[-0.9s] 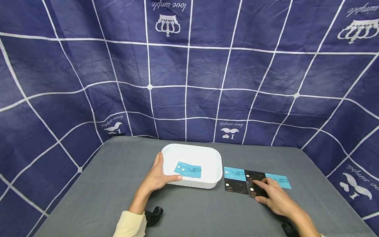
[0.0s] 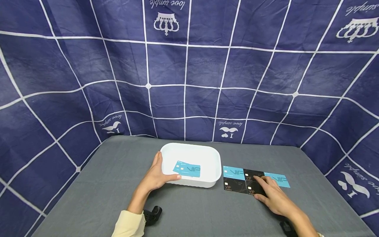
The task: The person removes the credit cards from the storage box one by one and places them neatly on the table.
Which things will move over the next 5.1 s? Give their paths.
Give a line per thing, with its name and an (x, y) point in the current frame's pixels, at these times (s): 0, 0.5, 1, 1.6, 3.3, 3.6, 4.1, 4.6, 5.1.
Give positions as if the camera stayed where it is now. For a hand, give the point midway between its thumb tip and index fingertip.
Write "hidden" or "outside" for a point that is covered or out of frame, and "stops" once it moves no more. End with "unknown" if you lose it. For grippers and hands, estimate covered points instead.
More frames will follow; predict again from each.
right hand: (254, 188) (255, 188) (256, 188) (255, 188) (231, 179) (222, 179) (204, 172) (193, 165) (188, 164)

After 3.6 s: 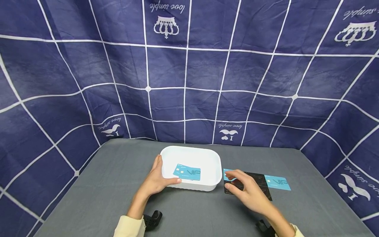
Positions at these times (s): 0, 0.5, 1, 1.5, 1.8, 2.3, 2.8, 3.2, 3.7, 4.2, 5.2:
light blue VIP card: (190, 173) (190, 173) (190, 173) (190, 173) (190, 173) (189, 173) (188, 172) (188, 172) (187, 171) (186, 170) (193, 164)
right hand: (223, 182) (205, 175) (194, 168) (188, 167) (187, 168) (187, 176) (187, 178) (187, 177) (187, 176) (185, 174) (190, 166)

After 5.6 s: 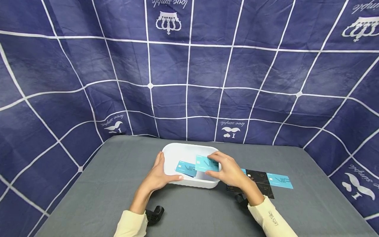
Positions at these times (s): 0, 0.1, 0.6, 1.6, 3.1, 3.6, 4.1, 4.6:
light blue VIP card: (207, 165) (211, 166) (240, 176) (275, 189) (284, 193) stops
right hand: (204, 167) (209, 169) (238, 179) (273, 191) (285, 197) (285, 197) (286, 195) (286, 194)

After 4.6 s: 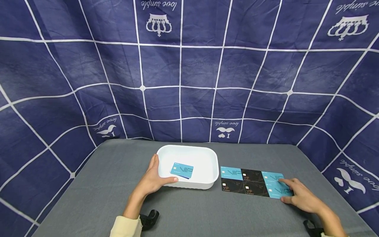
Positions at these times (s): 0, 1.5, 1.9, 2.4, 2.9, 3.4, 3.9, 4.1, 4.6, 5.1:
right hand: (280, 191) (201, 178) (191, 167) (182, 163) (175, 163) (175, 167) (175, 172) stops

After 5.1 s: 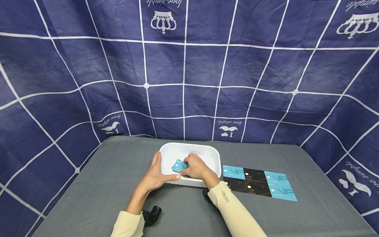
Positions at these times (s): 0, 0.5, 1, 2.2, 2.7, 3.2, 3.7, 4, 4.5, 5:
light blue VIP card: (182, 168) (182, 167) (182, 165) (187, 164) (200, 168) (209, 172) (229, 179) (237, 186) (238, 197) (238, 200)
right hand: (179, 171) (179, 170) (179, 168) (183, 166) (196, 170) (206, 174) (225, 182) (232, 189) (232, 200) (232, 203)

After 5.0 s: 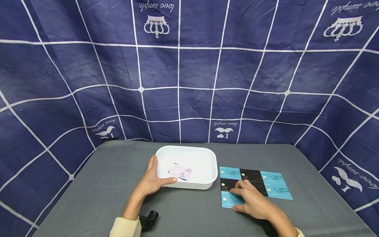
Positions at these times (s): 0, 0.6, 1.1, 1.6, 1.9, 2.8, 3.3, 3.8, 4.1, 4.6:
right hand: (229, 204) (229, 204) (229, 203) (233, 204) (232, 204) (218, 197) (201, 194) (177, 175) (173, 168) (175, 166)

